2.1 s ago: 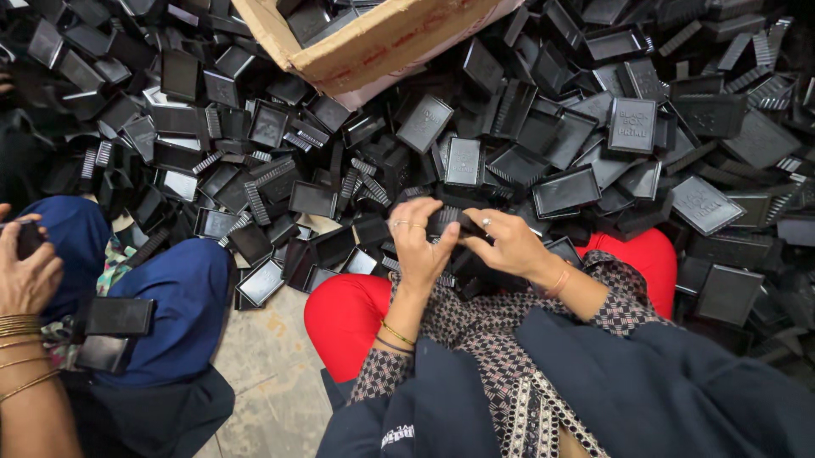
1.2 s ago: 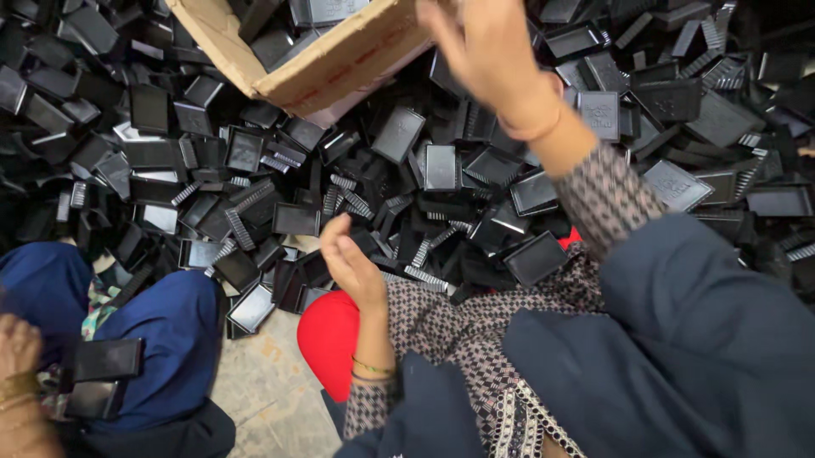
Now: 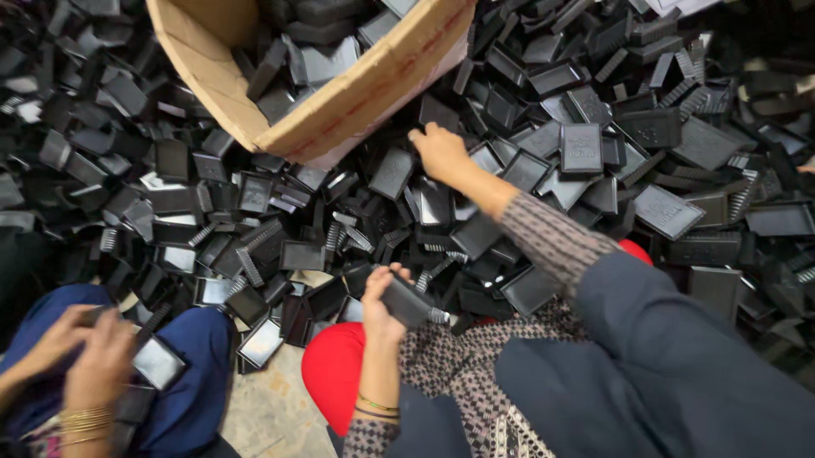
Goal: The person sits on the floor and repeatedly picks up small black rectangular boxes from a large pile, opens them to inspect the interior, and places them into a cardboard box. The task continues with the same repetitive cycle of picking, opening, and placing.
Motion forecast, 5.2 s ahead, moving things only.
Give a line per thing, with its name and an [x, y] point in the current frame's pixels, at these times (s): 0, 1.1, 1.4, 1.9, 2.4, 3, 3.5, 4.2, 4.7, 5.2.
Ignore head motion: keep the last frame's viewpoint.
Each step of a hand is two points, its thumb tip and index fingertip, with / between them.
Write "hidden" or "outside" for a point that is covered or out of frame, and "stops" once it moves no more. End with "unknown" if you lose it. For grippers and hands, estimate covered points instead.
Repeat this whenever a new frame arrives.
black plastic box: [407, 303] [438, 235] [430, 257] [423, 258] hidden hidden hidden hidden hidden hidden
black plastic box: hidden hidden hidden hidden hidden [404, 291] [365, 307] [429, 297] [437, 247] [434, 277]
left hand: [387, 279]/[383, 270] [433, 238]/[437, 238] [375, 238]/[410, 219] [424, 250]/[403, 219] [369, 278]/[370, 270] [365, 273]/[365, 257] [337, 287]/[335, 277] [428, 260]/[429, 258] [414, 248]/[423, 248] [399, 259]/[409, 246]
right hand: [426, 151]/[425, 141] [447, 271]/[452, 232] [443, 282]/[442, 249] [446, 271]/[435, 243] [407, 130]/[405, 120] [456, 279]/[457, 269] [542, 217]/[546, 201] [474, 234]/[485, 209] [439, 279]/[444, 228] [439, 303]/[434, 266]

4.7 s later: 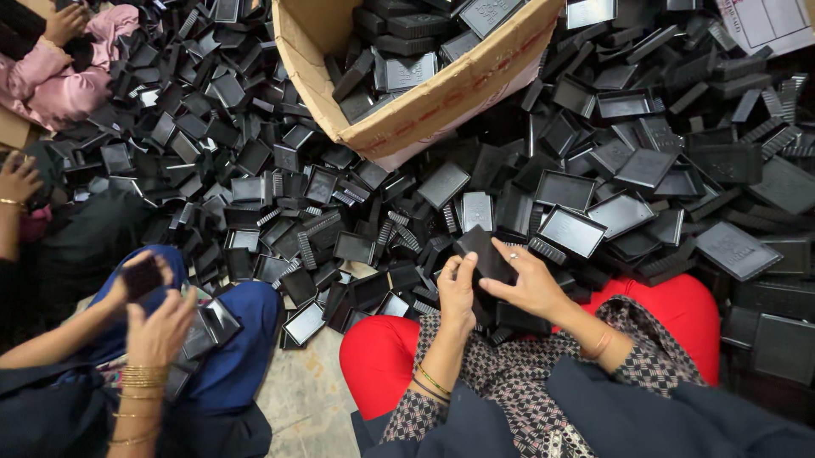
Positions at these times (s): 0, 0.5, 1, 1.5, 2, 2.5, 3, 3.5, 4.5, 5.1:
black plastic box: [485, 256] [479, 285] [481, 271] hidden hidden hidden hidden hidden hidden hidden
black plastic box: hidden hidden hidden hidden hidden hidden [481, 265] [447, 300] [481, 256] [487, 277]
left hand: [463, 254]/[471, 256] [447, 262]/[458, 252] [463, 260]/[456, 244] [400, 270]/[415, 256] [436, 282]/[457, 287] [445, 286]/[453, 290] [480, 261]/[476, 251] [416, 278]/[435, 242] [480, 260]/[484, 256] [449, 252]/[463, 243]
right hand: [485, 286]/[495, 239] [481, 310]/[481, 274] [501, 279]/[494, 265] [544, 173]/[542, 149] [486, 238]/[464, 198] [508, 233]/[499, 214] [508, 260]/[507, 251] [604, 208]/[605, 203] [504, 274]/[509, 255] [487, 304]/[485, 270]

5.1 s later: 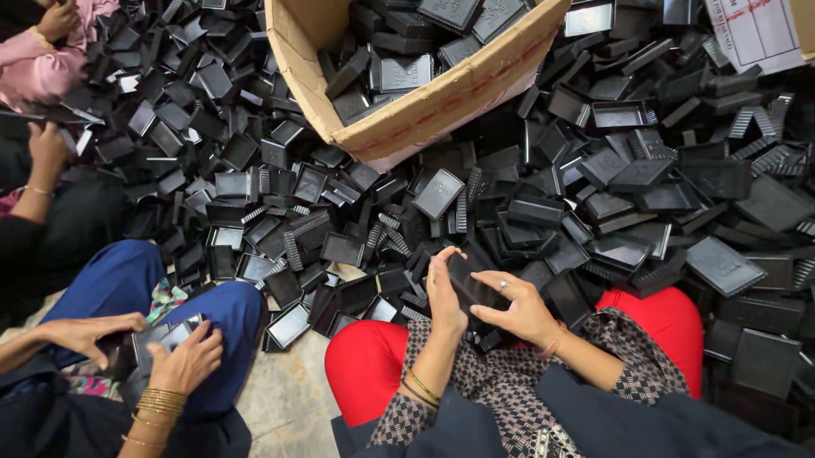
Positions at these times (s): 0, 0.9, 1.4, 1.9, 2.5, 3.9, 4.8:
black plastic box: [476, 285] [455, 290] [450, 273] hidden hidden hidden hidden
left hand: [439, 259]/[453, 249] [448, 279]/[441, 252] [410, 250]/[425, 256] [358, 223]/[377, 208] [456, 266]/[442, 248] [467, 272]/[453, 244] [446, 266]/[447, 258]
right hand: [476, 313]/[475, 278] [575, 366]/[537, 347] [470, 291]/[463, 264] [439, 79]/[452, 32] [484, 258]/[486, 249] [479, 298]/[473, 270] [488, 252]/[495, 255]

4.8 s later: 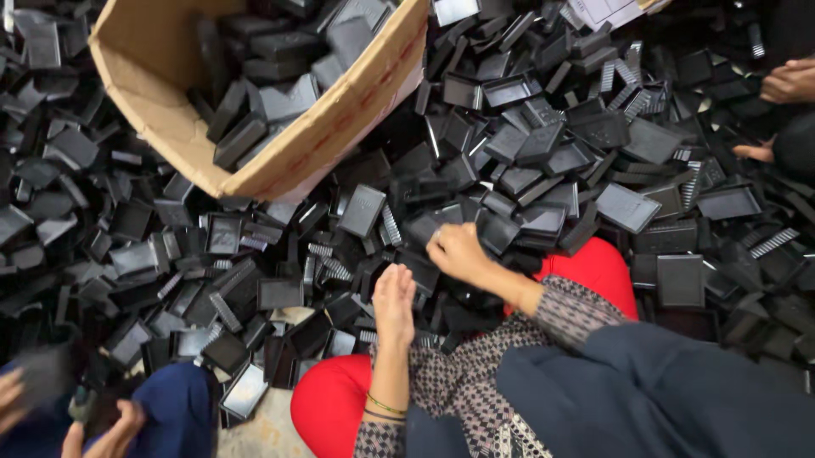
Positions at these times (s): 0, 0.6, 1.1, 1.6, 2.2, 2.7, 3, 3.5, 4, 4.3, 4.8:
black plastic box: hidden [391, 315] [416, 298] [438, 310] [414, 282] [418, 282] [404, 281] hidden hidden hidden hidden
left hand: [392, 275]/[392, 266] [368, 294]/[364, 286] [403, 264]/[404, 261] [420, 269]/[431, 268] [360, 278]/[382, 247] [418, 273]/[390, 248] [397, 274]/[367, 254] [360, 286]/[354, 277] [496, 333]/[503, 293] [441, 256]/[454, 218] [464, 304]/[490, 293]
right hand: [428, 249]/[436, 250] [420, 138]/[442, 109] [453, 188]/[456, 168] [496, 209]/[497, 180] [431, 308]/[423, 265] [435, 313]/[425, 275] [425, 284]/[414, 255] outside [505, 180]/[516, 134] [503, 157]/[512, 137] [477, 318]/[472, 311]

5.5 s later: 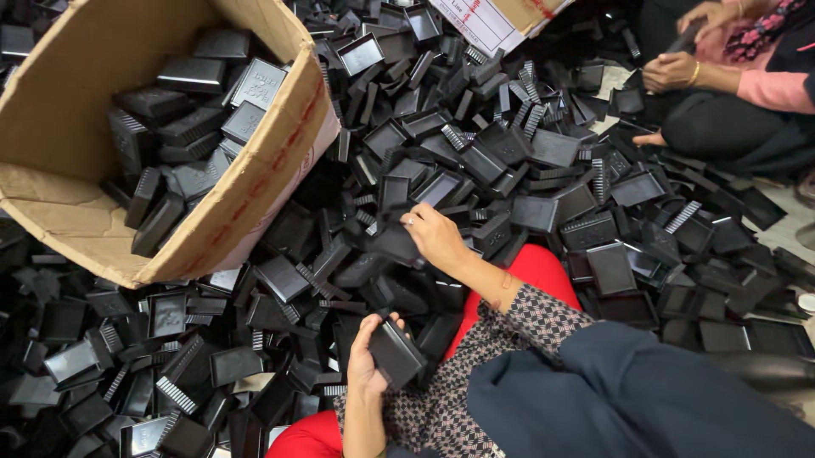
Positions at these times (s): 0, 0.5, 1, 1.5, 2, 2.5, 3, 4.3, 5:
black plastic box: [396, 354] [397, 346] [374, 322] [371, 329] hidden hidden hidden hidden hidden
black plastic box: hidden hidden hidden hidden hidden [391, 337] [375, 360] [366, 335] [159, 236]
left hand: [375, 319]/[376, 318] [370, 313]/[381, 306] [317, 321]/[341, 294] [366, 315]/[342, 291] [329, 327]/[318, 317] [409, 342]/[376, 305] [348, 331]/[347, 325] [354, 324]/[322, 305] [452, 359]/[425, 313]
right hand: [410, 234]/[410, 224] [405, 277]/[402, 258] [386, 344]/[372, 299] [389, 337]/[375, 306] [292, 131]/[294, 96] [395, 316]/[388, 310] [449, 230]/[447, 219] [384, 336]/[372, 310] [439, 295]/[425, 255]

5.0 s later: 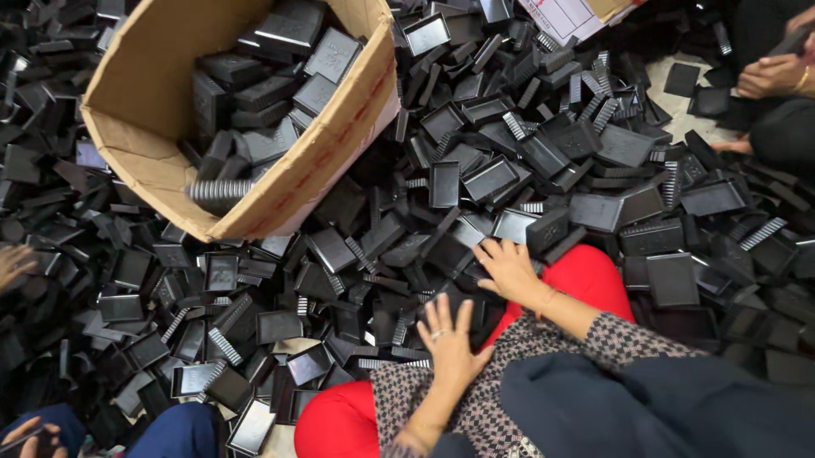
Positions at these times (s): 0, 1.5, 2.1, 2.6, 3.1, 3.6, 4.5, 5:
black plastic box: hidden [438, 387] [422, 262] [381, 317] [438, 292] [426, 307] [227, 133] [227, 133]
left hand: [487, 350]/[464, 301] [390, 372]/[418, 354] [449, 265]/[395, 256] [401, 311]/[366, 305] [427, 290]/[429, 288] [411, 295]/[405, 276] [367, 331]/[363, 325] [404, 313]/[402, 307]
right hand: [480, 285]/[470, 243] [432, 370]/[435, 370] [433, 272]/[418, 266] [455, 269]/[460, 259] [438, 321]/[446, 260] [436, 340]/[429, 296] [452, 199]/[454, 200] [475, 203]/[470, 199]

